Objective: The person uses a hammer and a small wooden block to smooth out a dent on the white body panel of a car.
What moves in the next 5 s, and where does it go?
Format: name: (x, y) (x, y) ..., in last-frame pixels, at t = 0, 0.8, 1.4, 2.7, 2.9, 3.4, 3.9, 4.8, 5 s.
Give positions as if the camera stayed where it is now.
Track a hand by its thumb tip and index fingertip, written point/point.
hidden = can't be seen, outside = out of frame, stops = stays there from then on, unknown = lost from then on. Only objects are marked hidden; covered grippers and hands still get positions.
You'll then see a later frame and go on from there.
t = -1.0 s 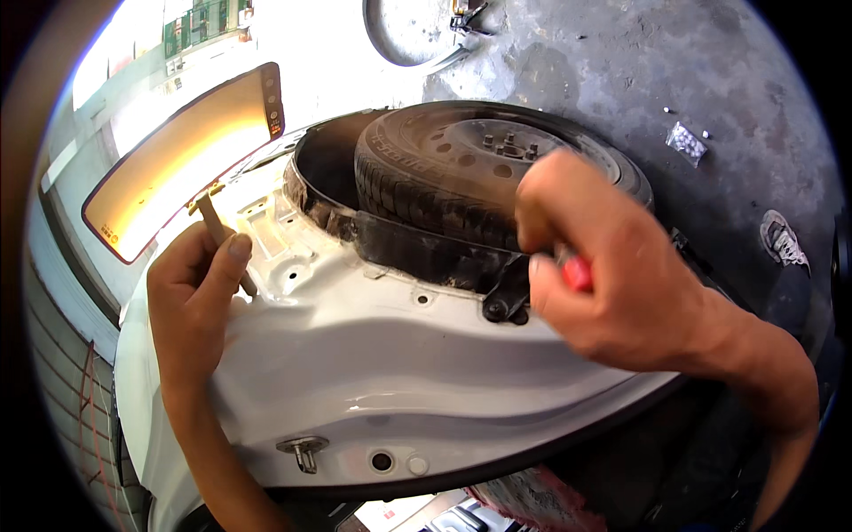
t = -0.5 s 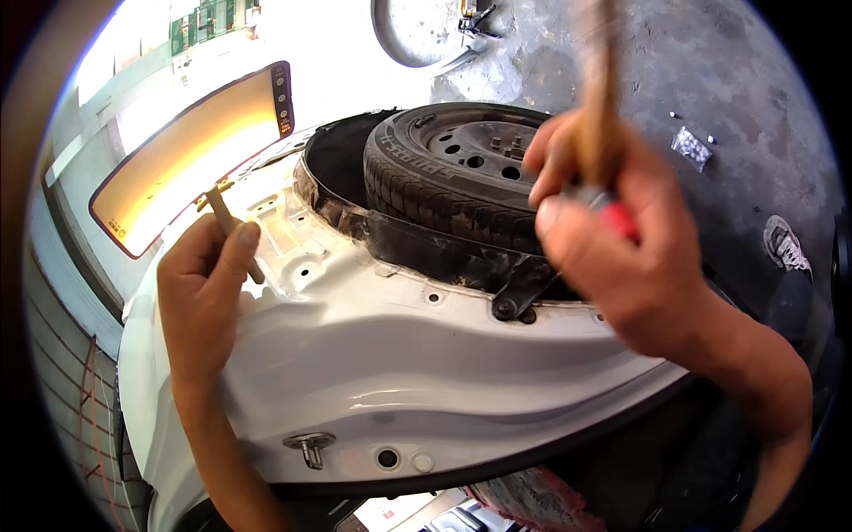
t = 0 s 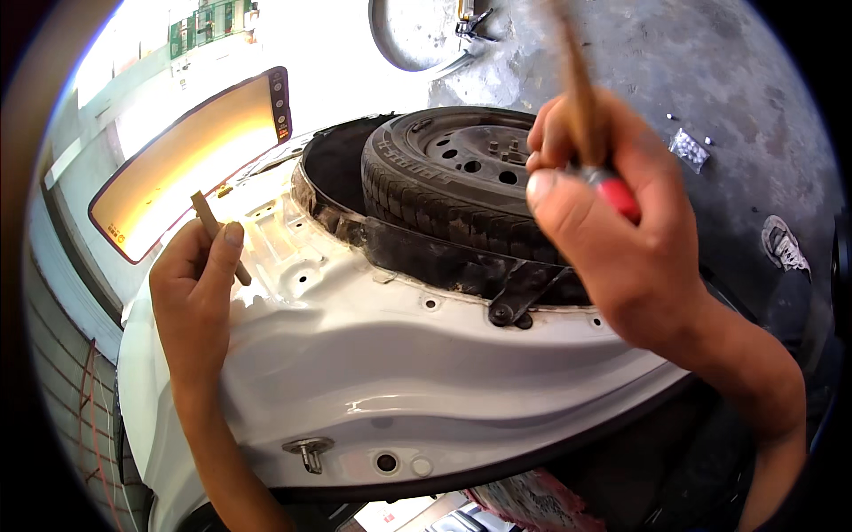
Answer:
wooden-handled hammer with red tip: (583, 113) (565, 226) (530, 119) hidden (765, 102) (403, 248) (451, 8) (314, 204) hidden
small narrow wooden block: (217, 234) (222, 233) (219, 236) (176, 273) (181, 289) (191, 310) (187, 297) (184, 292) (186, 299)
left hand: (237, 226)/(236, 254) (243, 227)/(241, 253) (242, 232)/(241, 255) (182, 264)/(181, 291) (185, 280)/(186, 303) (198, 293)/(201, 314) (193, 284)/(195, 311) (190, 280)/(192, 307) (196, 289)/(198, 316)
right hand: (540, 213)/(546, 187) (538, 229)/(533, 200) (555, 243)/(545, 210) (826, 241)/(822, 230) (793, 184)/(801, 225) (451, 401)/(515, 397) (409, 178)/(463, 245) (378, 202)/(471, 257) unknown

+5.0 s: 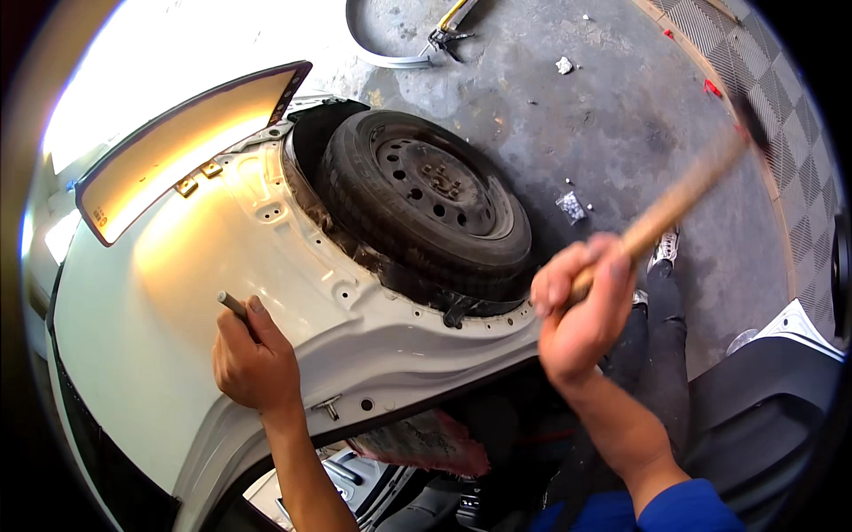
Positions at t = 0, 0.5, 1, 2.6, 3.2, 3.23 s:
wooden-handled hammer with red tip: (662, 215) (420, 268) (607, 252) (639, 266) hidden hidden
left hand: (254, 302)/(250, 322) (250, 298)/(245, 319) (254, 299)/(250, 320) (595, 278)/(612, 263) (756, 292)/(767, 287) (751, 290)/(761, 286)
right hand: (569, 272)/(540, 285) (485, 325)/(483, 333) (511, 314)/(508, 318) (523, 100)/(507, 87) (227, 115)/(239, 99) (227, 114)/(240, 98)

